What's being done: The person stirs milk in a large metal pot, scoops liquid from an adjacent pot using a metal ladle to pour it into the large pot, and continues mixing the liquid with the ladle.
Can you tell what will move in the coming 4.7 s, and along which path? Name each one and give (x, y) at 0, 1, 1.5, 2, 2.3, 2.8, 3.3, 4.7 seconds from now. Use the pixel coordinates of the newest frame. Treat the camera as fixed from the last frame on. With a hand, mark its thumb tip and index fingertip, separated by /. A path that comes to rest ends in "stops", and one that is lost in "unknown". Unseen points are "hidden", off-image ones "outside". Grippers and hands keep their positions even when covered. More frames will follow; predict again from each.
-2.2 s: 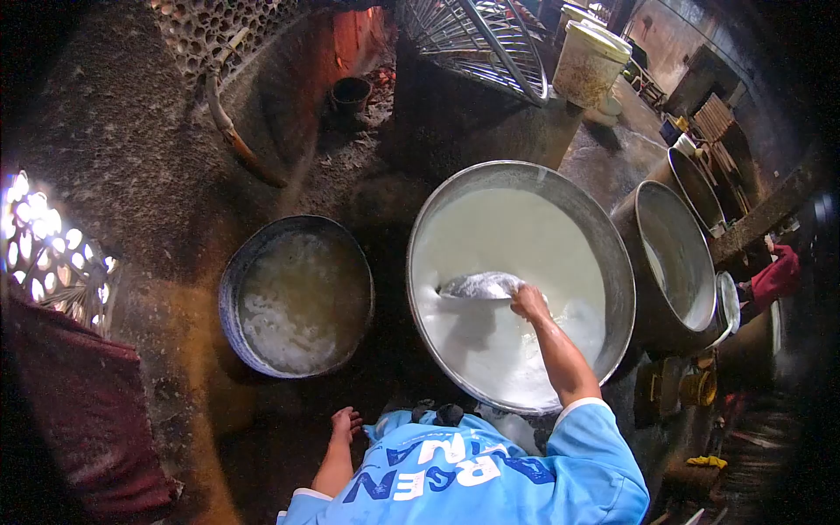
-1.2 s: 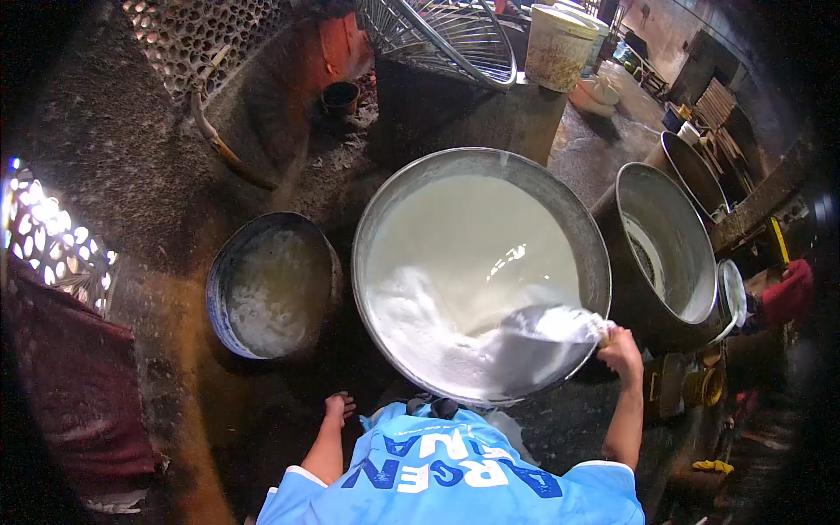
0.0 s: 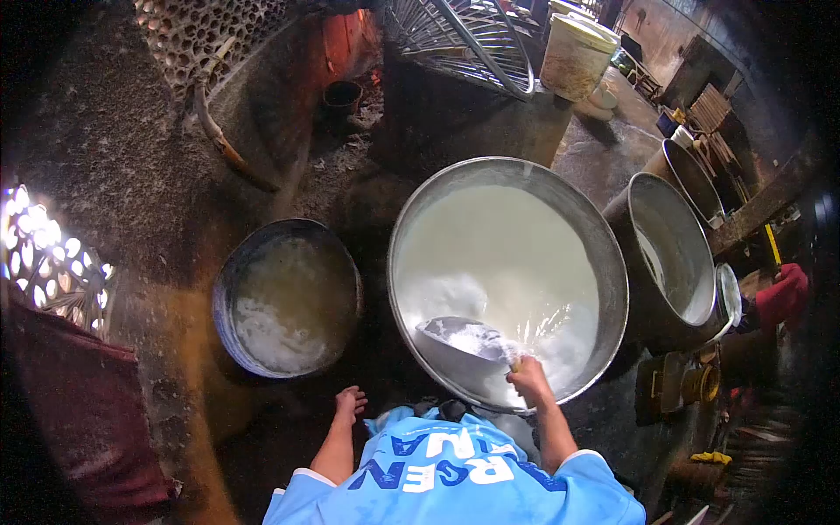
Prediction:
metal ladle with wooden handle: (465, 343) (506, 333) (572, 350) (557, 302) (518, 325) (468, 364) (463, 375) (320, 295)
left hand: (354, 390)/(358, 387) (350, 401)/(352, 400) (375, 409)/(379, 404) (372, 425)/(374, 420) (363, 417)/(365, 415) (356, 388)/(361, 386) (341, 421)/(345, 418) (283, 487)/(291, 491)
right hand: (512, 376)/(517, 374) (532, 347)/(536, 343) (619, 362)/(620, 356) (588, 328)/(588, 327) (551, 352)/(552, 354) (508, 393)/(512, 391) (508, 435)/(513, 429) (332, 334)/(339, 330)

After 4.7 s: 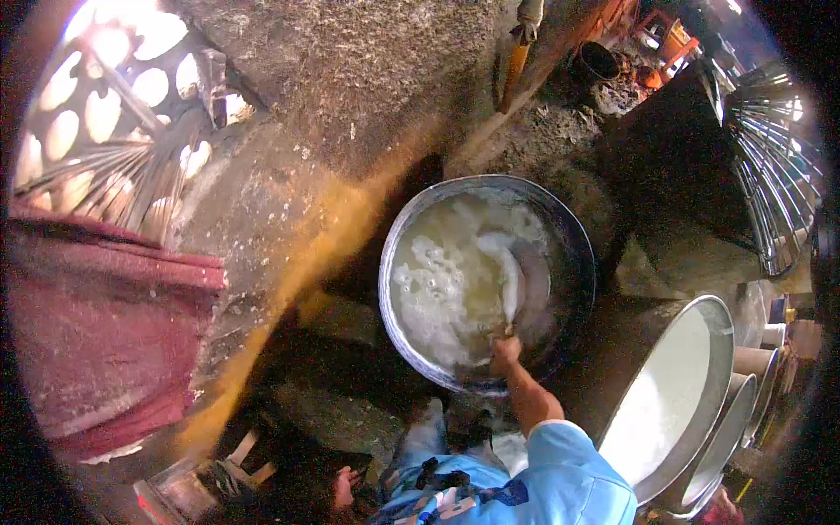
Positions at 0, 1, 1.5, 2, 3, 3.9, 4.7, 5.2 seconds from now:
metal ladle with wooden handle: (509, 286) (630, 385) (666, 433) (649, 427) (506, 274) (597, 371) (654, 432) (659, 419)
left hand: (347, 468)/(349, 468) (384, 432)/(386, 427) (445, 443)/(440, 435) (460, 435)/(454, 428) (349, 468)/(350, 465) (380, 436)/(385, 434) (444, 439)/(441, 434) (448, 437)/(444, 430)
right hand: (497, 338)/(505, 336) (614, 461)/(617, 460) (634, 477)/(636, 478) (609, 457)/(609, 459) (522, 325)/(529, 323) (594, 450)/(596, 445) (618, 466)/(619, 466) (620, 433)/(619, 439)

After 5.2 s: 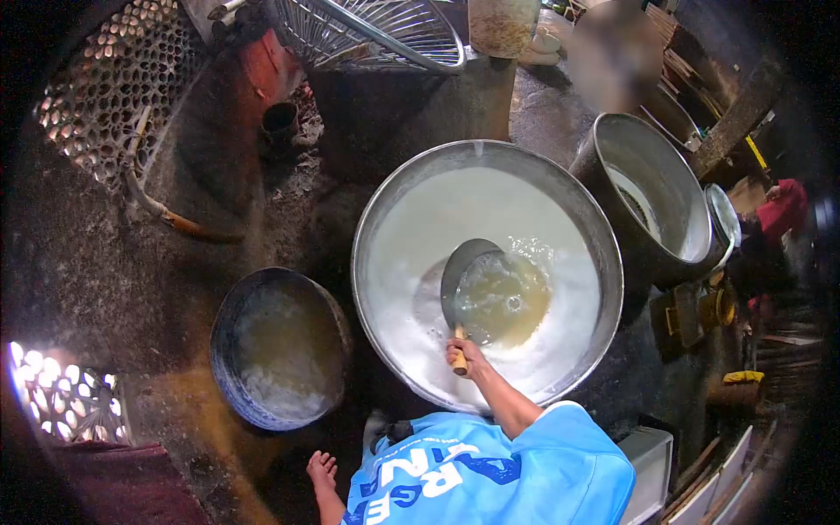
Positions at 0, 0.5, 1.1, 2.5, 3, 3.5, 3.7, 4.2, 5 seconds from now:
metal ladle with wooden handle: (478, 289) (275, 297) (305, 362) (491, 293) (503, 290) (558, 273) (576, 239) (408, 253) (486, 330)
left hand: (317, 456)/(319, 453) (316, 495)/(320, 492) outside (335, 473)/(339, 471) (329, 459)/(330, 457) (333, 432)/(334, 431) (335, 428)/(338, 425) (333, 442)/(336, 439) (336, 426)/(339, 423)
right hand: (447, 341)/(452, 346) (310, 343)/(312, 338) (339, 386)/(341, 384) (517, 351)/(521, 349) (505, 348)/(509, 347) (575, 325)/(576, 326) (606, 288)/(611, 284) (454, 270)/(452, 256) (520, 336)/(523, 328)

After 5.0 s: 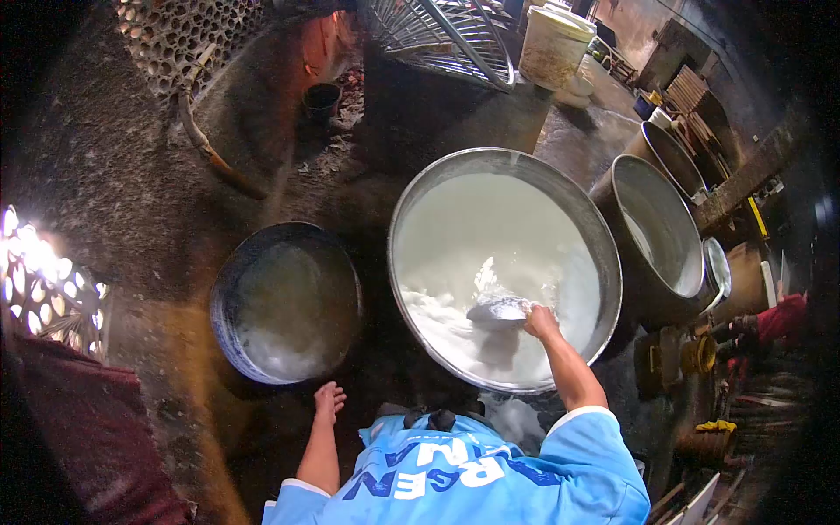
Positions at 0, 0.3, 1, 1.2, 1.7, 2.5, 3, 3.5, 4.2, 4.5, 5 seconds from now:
metal ladle with wooden handle: (500, 311) (544, 332) (577, 262) (559, 279) (495, 319) (449, 247) (499, 306) (567, 331) (550, 285) (511, 310) (469, 310)
left hand: (333, 386)/(335, 385) (363, 384)/(365, 380) (390, 427)/(390, 425) (390, 425)/(390, 424) (376, 396)/(378, 392) (347, 407)/(350, 406) (358, 398)/(360, 395) (388, 409)/(390, 404) (387, 422)/(388, 419) (378, 411)/(379, 408) (355, 394)/(357, 392)
right hand: (531, 321)/(533, 315) (580, 339)/(580, 333) (607, 286)/(608, 283) (591, 303)/(590, 303) (532, 348)/(534, 345) (492, 260)/(491, 255) (533, 316)/(526, 305) (611, 337)/(609, 330) (583, 309)/(582, 305) (547, 333)/(548, 330) (522, 341)/(524, 331)

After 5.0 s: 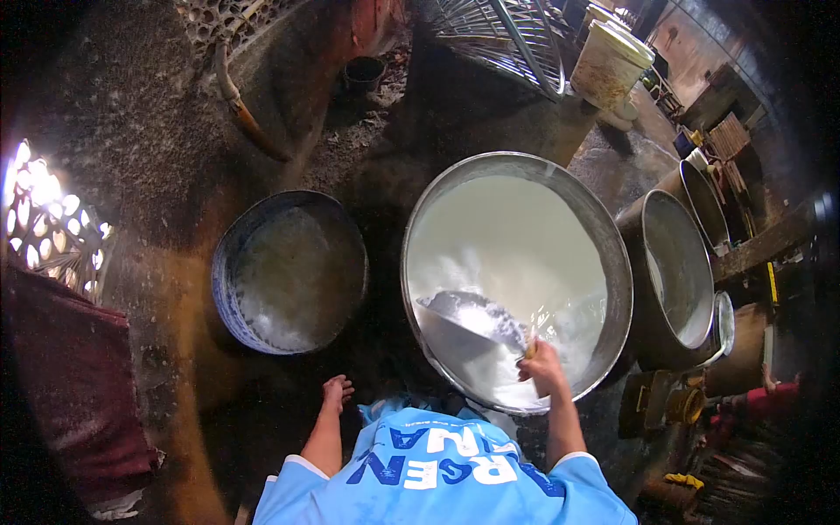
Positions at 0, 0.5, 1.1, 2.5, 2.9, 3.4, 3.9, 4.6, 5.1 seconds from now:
metal ladle with wooden handle: (474, 319) (466, 268) (527, 346) (503, 328) (474, 325) (468, 262) (515, 333) (608, 312) (544, 320)
left hand: (342, 377)/(344, 376) (333, 398)/(336, 396) (356, 384)/(359, 379) (360, 394)/(364, 389) (346, 375)/(349, 373) (337, 394)/(341, 392) (353, 384)/(356, 380) (380, 409)/(382, 404) (371, 410)/(374, 406)
right hand: (521, 362)/(525, 352) (511, 286)/(510, 282) (556, 361)/(557, 356) (532, 362)/(533, 360) (518, 368)/(524, 360) (510, 282)/(510, 278) (543, 348)/(545, 347) (637, 347)/(639, 337) (573, 351)/(574, 348)

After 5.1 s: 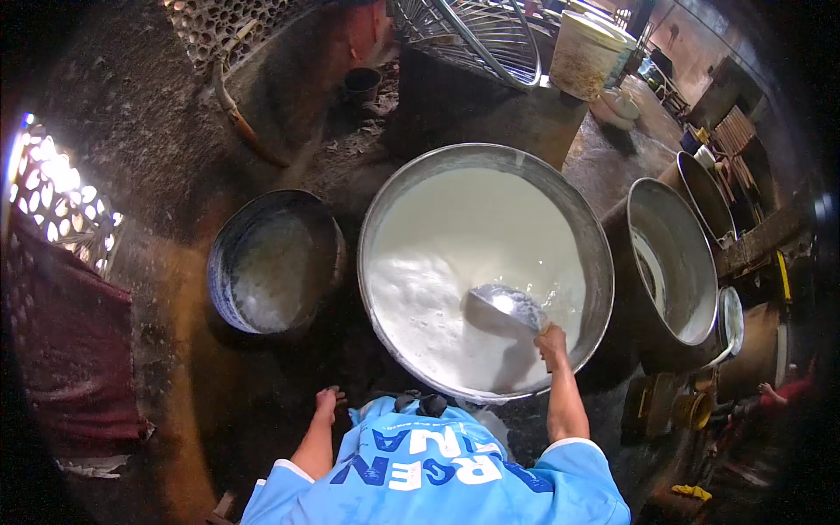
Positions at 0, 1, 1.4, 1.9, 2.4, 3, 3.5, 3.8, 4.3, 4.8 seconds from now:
metal ladle with wooden handle: (508, 306) (413, 225) (438, 276) (496, 339) (566, 295) (493, 309) (427, 316) (414, 249) (436, 274) (498, 340)
left hand: (335, 390)/(339, 387) (311, 367)/(315, 366) (306, 378)/(311, 378) (331, 360)/(335, 357) (336, 383)/(341, 380) (330, 384)/(334, 382) (319, 360)/(323, 359) (308, 364)/(313, 363) (305, 378)/(311, 378) (328, 362)/(333, 358)
right hand: (540, 339)/(541, 336) (460, 257)/(463, 244) (471, 293)/(472, 286) (529, 359)/(533, 353) (606, 334)/(608, 317) (524, 345)/(525, 342) (467, 357)/(473, 348) (467, 284)/(469, 268) (473, 290)/(476, 287) (529, 358)/(532, 352)

